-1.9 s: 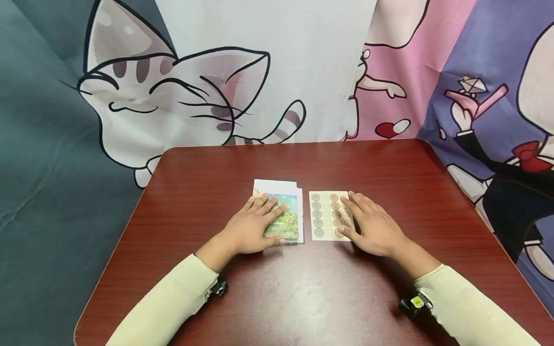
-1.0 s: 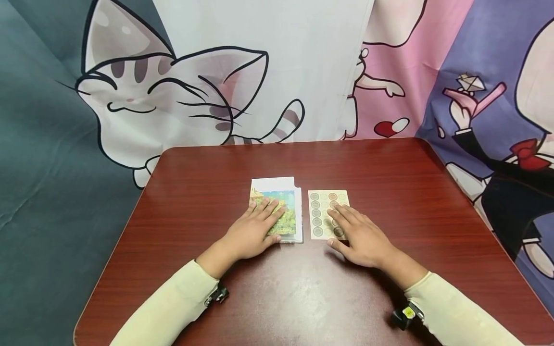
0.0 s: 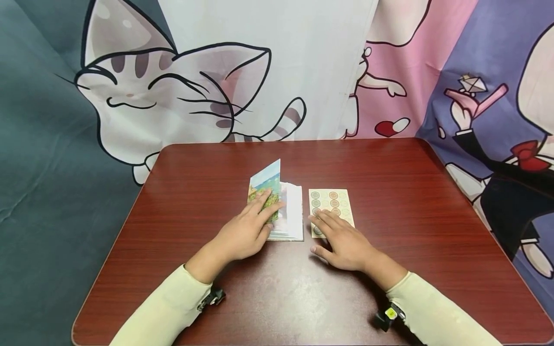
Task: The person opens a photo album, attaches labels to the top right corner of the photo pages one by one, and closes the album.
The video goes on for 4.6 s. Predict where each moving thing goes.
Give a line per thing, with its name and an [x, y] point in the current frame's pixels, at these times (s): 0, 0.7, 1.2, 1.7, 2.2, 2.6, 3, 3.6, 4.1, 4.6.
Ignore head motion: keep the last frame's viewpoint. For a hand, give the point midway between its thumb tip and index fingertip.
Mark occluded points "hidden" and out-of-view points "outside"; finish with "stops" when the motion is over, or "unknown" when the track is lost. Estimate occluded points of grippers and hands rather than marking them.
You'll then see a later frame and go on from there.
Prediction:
small photo album: [274, 209] [274, 209] [273, 209] [271, 208] [259, 206] [252, 208] stops
left hand: [277, 213] [263, 207] [256, 206] [248, 204] [212, 198] [204, 207] [211, 218] [219, 217] [252, 214] [279, 223]
right hand: [310, 233] [298, 237] [285, 241] [280, 245] unknown

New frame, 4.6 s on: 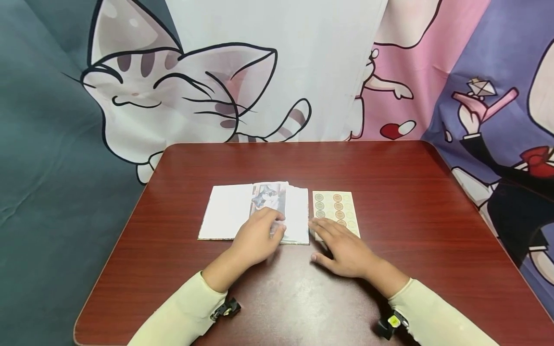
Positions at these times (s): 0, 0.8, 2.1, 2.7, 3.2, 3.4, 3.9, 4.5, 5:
left hand: [283, 225] [314, 240] [319, 233] [324, 236] [326, 236] stops
right hand: [309, 241] [333, 231] [339, 230] [335, 234] stops

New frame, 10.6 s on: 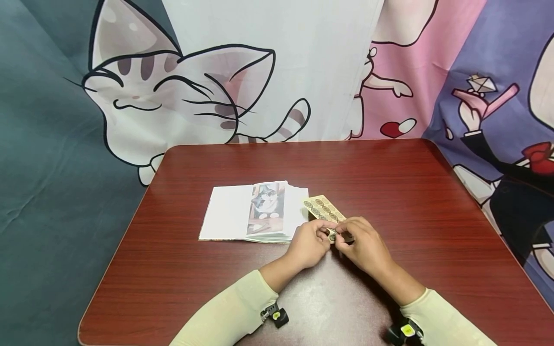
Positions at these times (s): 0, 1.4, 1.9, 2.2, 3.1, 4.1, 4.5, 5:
yellow sheet of round stickers: [329, 215] [334, 217] [339, 222] stops
round gray-green sticker: [334, 234] [344, 229] [346, 229] [345, 228] [341, 218] [322, 207] [313, 197] [304, 195]
left hand: [331, 236] [330, 233] [327, 234] [323, 228] [288, 223] unknown
right hand: [339, 236] [352, 241] [355, 235] [354, 233] [347, 221] [327, 208] [318, 199] [307, 195]

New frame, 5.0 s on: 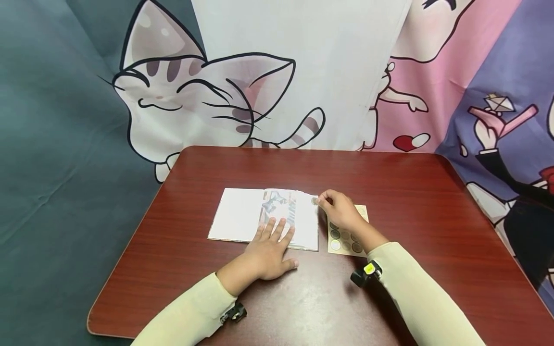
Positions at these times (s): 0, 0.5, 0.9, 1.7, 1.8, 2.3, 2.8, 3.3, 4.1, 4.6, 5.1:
round gray-green sticker: [315, 201] [310, 198] [305, 195] [294, 196] stops
right hand: [319, 201] [312, 198] [308, 195] [297, 194] [297, 194] [296, 196] [293, 194] [294, 200] [301, 208] [305, 221] [302, 235]

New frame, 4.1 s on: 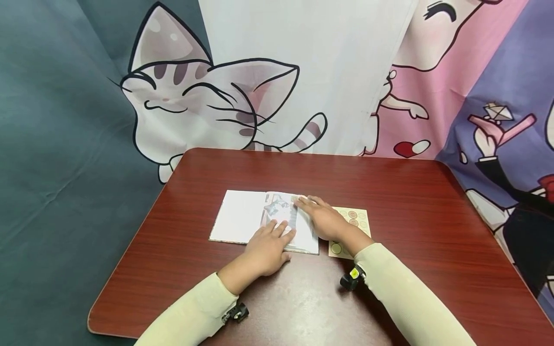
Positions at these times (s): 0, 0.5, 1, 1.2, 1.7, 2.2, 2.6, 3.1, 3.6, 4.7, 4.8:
left hand: [293, 244] [286, 237] [285, 237] [284, 236] [282, 227] [288, 234] [281, 226] [259, 215] [234, 216] [241, 227] [249, 224]
right hand: [302, 210] [306, 224] [303, 238] [304, 238] [307, 239] [305, 239] [306, 238] [306, 238] [307, 238] [311, 243] [314, 243]

